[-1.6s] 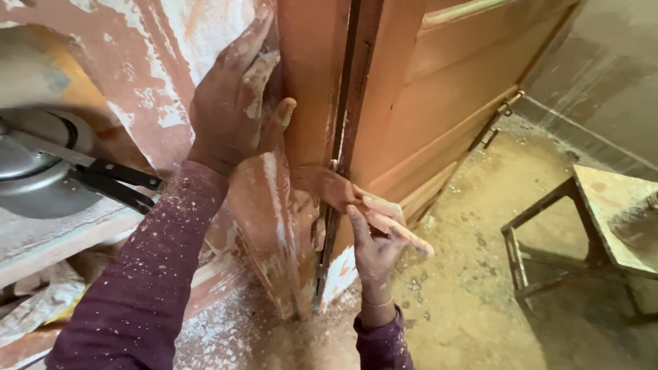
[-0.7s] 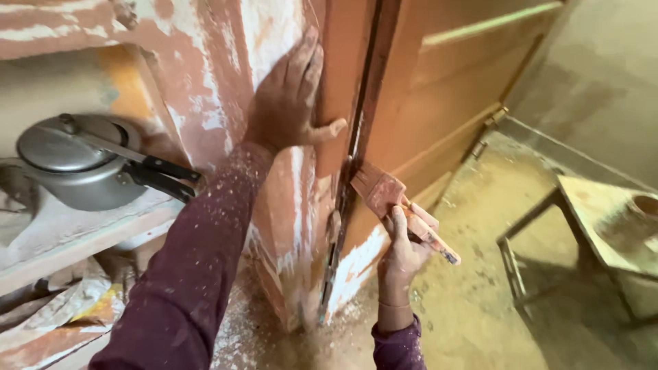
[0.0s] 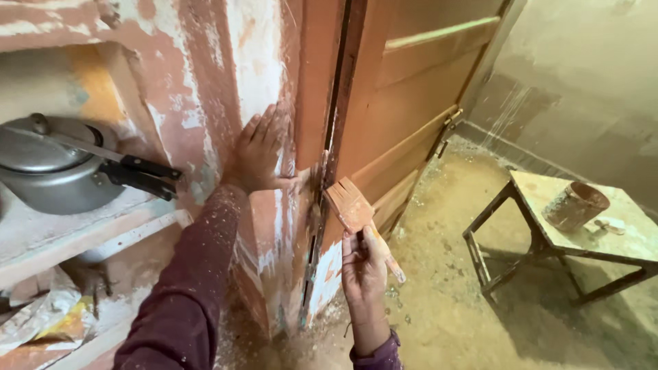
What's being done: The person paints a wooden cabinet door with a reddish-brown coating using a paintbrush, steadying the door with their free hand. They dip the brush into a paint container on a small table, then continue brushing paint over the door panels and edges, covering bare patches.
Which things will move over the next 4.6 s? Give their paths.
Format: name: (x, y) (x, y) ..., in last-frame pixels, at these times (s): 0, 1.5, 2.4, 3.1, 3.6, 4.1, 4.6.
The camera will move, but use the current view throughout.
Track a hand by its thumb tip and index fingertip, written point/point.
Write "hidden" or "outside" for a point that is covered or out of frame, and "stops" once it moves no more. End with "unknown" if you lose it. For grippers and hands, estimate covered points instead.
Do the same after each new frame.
paint-covered wooden paintbrush: (366, 228) (335, 199) (358, 197) (353, 189) (352, 197) (373, 217) (370, 228)
left hand: (305, 182)/(283, 115) (298, 181)/(279, 125) (300, 185)/(281, 128) (288, 182)/(259, 120) (313, 188)/(266, 137) (344, 270)/(301, 240) (332, 251)/(307, 226)
right hand: (371, 228)/(370, 217) (327, 203)/(336, 186) (348, 196)/(360, 182) (346, 194)/(348, 182) (348, 202)/(347, 190) (365, 220)/(366, 211) (365, 232)/(365, 223)

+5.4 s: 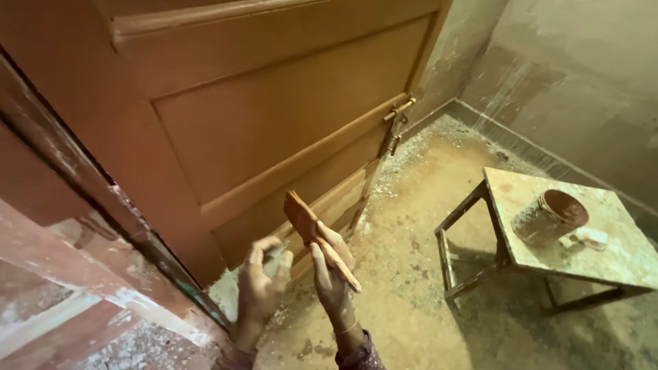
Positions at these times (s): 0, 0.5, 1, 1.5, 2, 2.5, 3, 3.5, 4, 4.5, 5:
paint-covered wooden paintbrush: (320, 239) (309, 174) (316, 166) (297, 156) (274, 191) (304, 171) (349, 127) (379, 113) (419, 59) (386, 20) outside
left hand: (287, 256)/(278, 241) (248, 221)/(213, 193) (227, 207)/(196, 194) (267, 227)/(231, 215) (279, 214)/(228, 192) (255, 232)/(214, 227) (242, 237)/(204, 220) (253, 224)/(220, 202) (321, 180)/(284, 148) (205, 32)/outside outside
right hand: (314, 245)/(316, 227) (306, 176)/(307, 165) (319, 167)/(318, 155) (310, 176)/(306, 167) (271, 195)/(264, 187) (294, 178)/(294, 172) (341, 141)/(341, 134) (372, 114)/(373, 107) (409, 58)/(413, 50) (371, 27)/(378, 11) outside

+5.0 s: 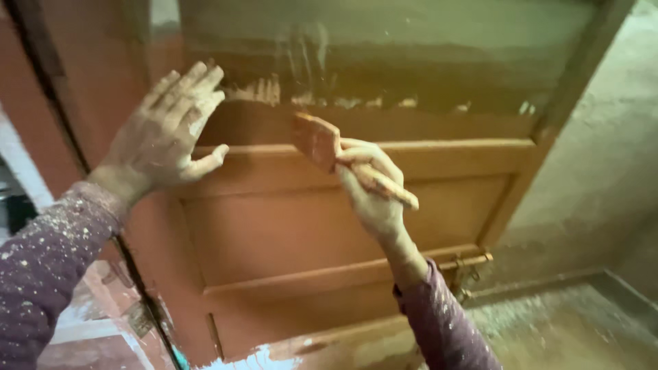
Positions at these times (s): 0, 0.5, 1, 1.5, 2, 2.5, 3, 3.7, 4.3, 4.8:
paint-covered wooden paintbrush: (350, 161) (309, 160) (454, 152) (397, 171) (543, 152) (566, 152) (409, 167) (296, 167) (380, 170) (545, 142)
left hand: (229, 149)/(219, 90) (250, 135)/(232, 70) (188, 180)/(173, 123) (347, 179)/(337, 113) (412, 185)/(403, 129) (397, 161)/(377, 99) (369, 166)/(340, 88) (246, 151)/(197, 57) (353, 160)/(333, 72) (435, 154)/(427, 89)
right hand: (338, 166)/(340, 158) (296, 166)/(293, 153) (446, 142)/(448, 134) (391, 180)/(390, 169) (526, 153)/(531, 140) (556, 150)/(554, 144) (401, 165)/(405, 158) (291, 170)/(289, 165) (376, 170)/(378, 164) (534, 136)/(537, 126)

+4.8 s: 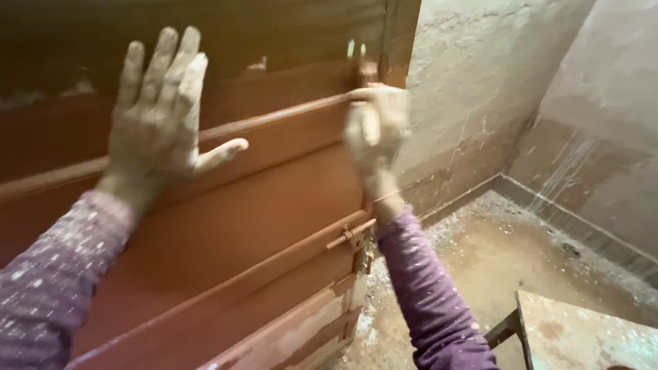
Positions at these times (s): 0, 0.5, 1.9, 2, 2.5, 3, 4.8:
paint-covered wooden paintbrush: (368, 99) (411, 92) (115, 197) (129, 170) (51, 203) (26, 212) (166, 125)
left hand: (242, 142)/(195, 52) (286, 128)/(241, 50) outside outside outside outside outside
right hand: (357, 92)/(351, 79) (395, 84)/(395, 77) (104, 201)/(91, 197) (119, 175)/(106, 173) (43, 210)/(21, 204) (25, 228)/outside (150, 77)/(130, 64)

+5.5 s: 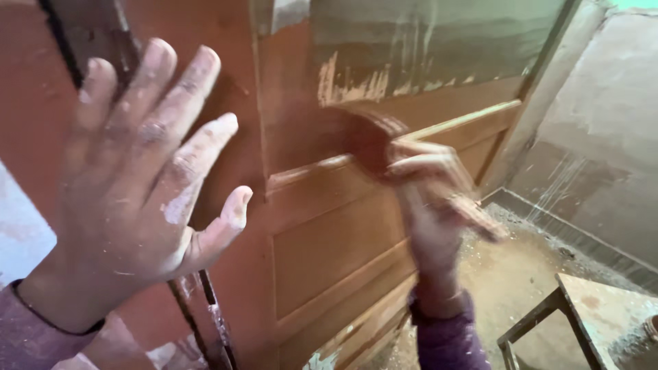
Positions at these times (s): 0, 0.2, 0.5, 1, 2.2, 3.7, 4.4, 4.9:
paint-covered wooden paintbrush: (407, 164) (435, 168) (449, 141) (433, 143) (388, 147) (442, 141) (390, 147) (392, 152)
left hand: (239, 189)/(225, 127) (240, 199)/(236, 142) (256, 191)/(254, 128) (290, 205)/(270, 106) (296, 196)/(277, 96) (333, 269)/(280, 140) (318, 206)/(287, 91) (296, 177)/(298, 97)
right hand: (389, 169)/(390, 162) (418, 164)/(422, 165) (431, 135)/(441, 122) (413, 134)/(419, 123) (366, 126)/(370, 134) (419, 116)/(424, 116) (375, 144)/(377, 141) (381, 151)/(385, 141)

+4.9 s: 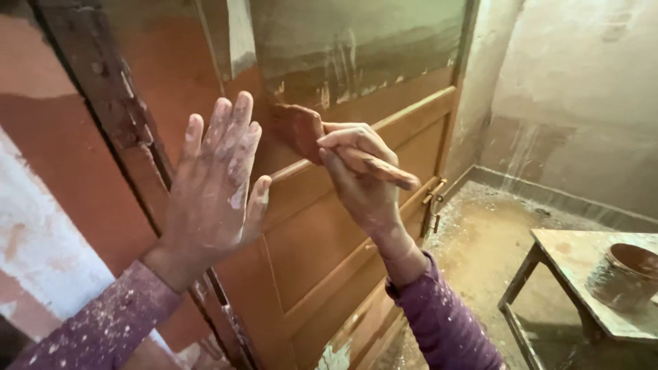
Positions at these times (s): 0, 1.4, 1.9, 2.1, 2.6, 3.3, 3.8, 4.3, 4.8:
paint-covered wooden paintbrush: (335, 148) (384, 115) (357, 116) (387, 115) (388, 108) (392, 121) (390, 132) (324, 176) (351, 133)
left hand: (266, 180)/(254, 122) (251, 163)/(249, 106) (283, 153)/(281, 90) (275, 159)/(272, 98) (291, 166)/(304, 123) (308, 197)/(265, 124) (277, 227)/(236, 135) (270, 229)/(235, 142) (289, 245)/(262, 153)
right hand: (328, 149)/(328, 141) (374, 109)/(370, 107) (350, 118)/(352, 116) (372, 109)/(370, 105) (377, 103)/(378, 99) (380, 119)/(381, 115) (379, 134)/(380, 132) (317, 189)/(316, 184) (342, 138)/(338, 133)

